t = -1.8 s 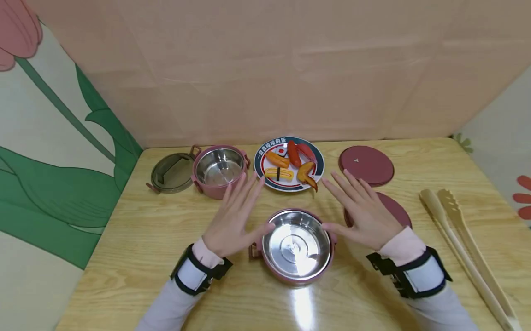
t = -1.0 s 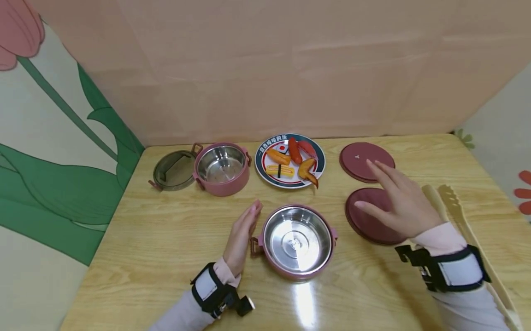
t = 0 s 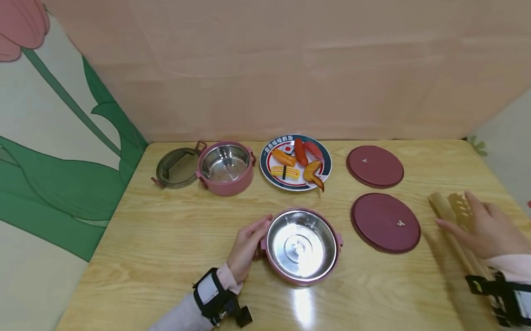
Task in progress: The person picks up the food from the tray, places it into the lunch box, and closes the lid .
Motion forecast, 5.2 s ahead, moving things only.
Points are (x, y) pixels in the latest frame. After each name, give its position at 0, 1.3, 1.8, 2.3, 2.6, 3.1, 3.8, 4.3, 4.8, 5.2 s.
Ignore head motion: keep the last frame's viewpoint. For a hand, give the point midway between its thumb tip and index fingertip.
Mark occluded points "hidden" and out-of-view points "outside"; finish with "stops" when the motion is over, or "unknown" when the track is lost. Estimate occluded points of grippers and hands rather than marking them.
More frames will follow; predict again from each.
beige tongs: (466, 255) hidden hidden hidden (417, 151) (376, 140) (358, 146) (351, 148) stops
shallow pink steel-lined lunch box: (301, 246) (302, 246) (302, 245) (302, 245) (301, 245) (301, 245) (302, 245) (302, 245) (301, 240) (299, 232)
left hand: (284, 218) (287, 220) (286, 220) (287, 221) (287, 221) (286, 221) (286, 219) (287, 219) (285, 213) (283, 207)

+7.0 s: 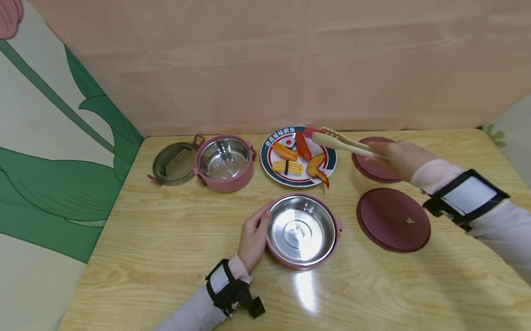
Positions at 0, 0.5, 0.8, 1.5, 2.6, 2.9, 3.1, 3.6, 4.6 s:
beige tongs: (362, 149) (364, 156) (363, 168) (359, 190) (357, 219) (355, 220) (353, 220) stops
red tuna sushi: (313, 133) (307, 137) (302, 148) (290, 173) (292, 207) (293, 211) (293, 212) stops
right hand: (384, 161) (385, 164) (383, 174) (381, 198) (379, 226) (375, 226) stops

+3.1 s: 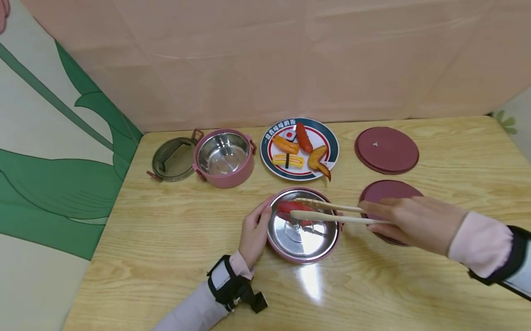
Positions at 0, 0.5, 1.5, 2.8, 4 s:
beige tongs: (355, 215) (353, 215) (353, 215) (358, 205) (349, 182)
right hand: (377, 219) (376, 219) (376, 218) (381, 210) (370, 186)

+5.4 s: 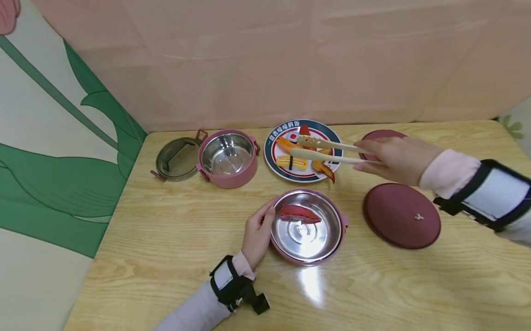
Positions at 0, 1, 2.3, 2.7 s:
beige tongs: (348, 154) (348, 150) (348, 143) (347, 142)
right hand: (369, 160) (366, 155) (368, 146) (366, 146)

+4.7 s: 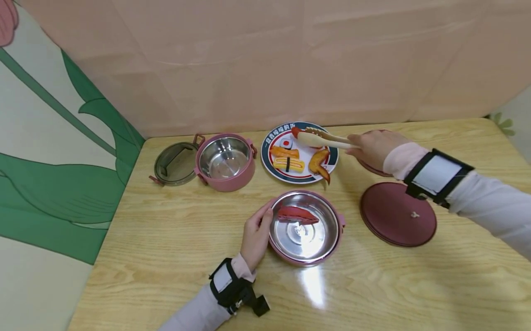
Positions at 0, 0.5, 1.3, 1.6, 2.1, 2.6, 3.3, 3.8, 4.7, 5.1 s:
beige tongs: (341, 142) (344, 140) (349, 140) (354, 143) (355, 154) (358, 172) (360, 198) (356, 216) (348, 222) (346, 224)
red sausage: (304, 139) (305, 137) (304, 137) (305, 138) (300, 149) (296, 167) (297, 195) (296, 215) (293, 224) (294, 225)
right hand: (361, 148) (362, 147) (369, 148) (375, 151) (377, 162) (386, 179) (385, 205) (380, 222) (369, 227) (366, 227)

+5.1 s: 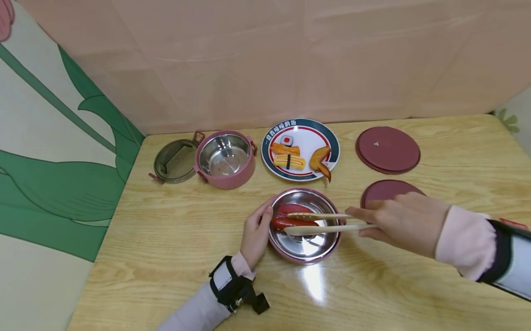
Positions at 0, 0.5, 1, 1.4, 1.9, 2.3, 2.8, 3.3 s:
beige tongs: (347, 222) (348, 224) (350, 224) (353, 220) (356, 199) (354, 182) (352, 159) (351, 140)
right hand: (367, 226) (367, 226) (371, 227) (374, 224) (378, 204) (375, 184) (372, 163) (370, 146)

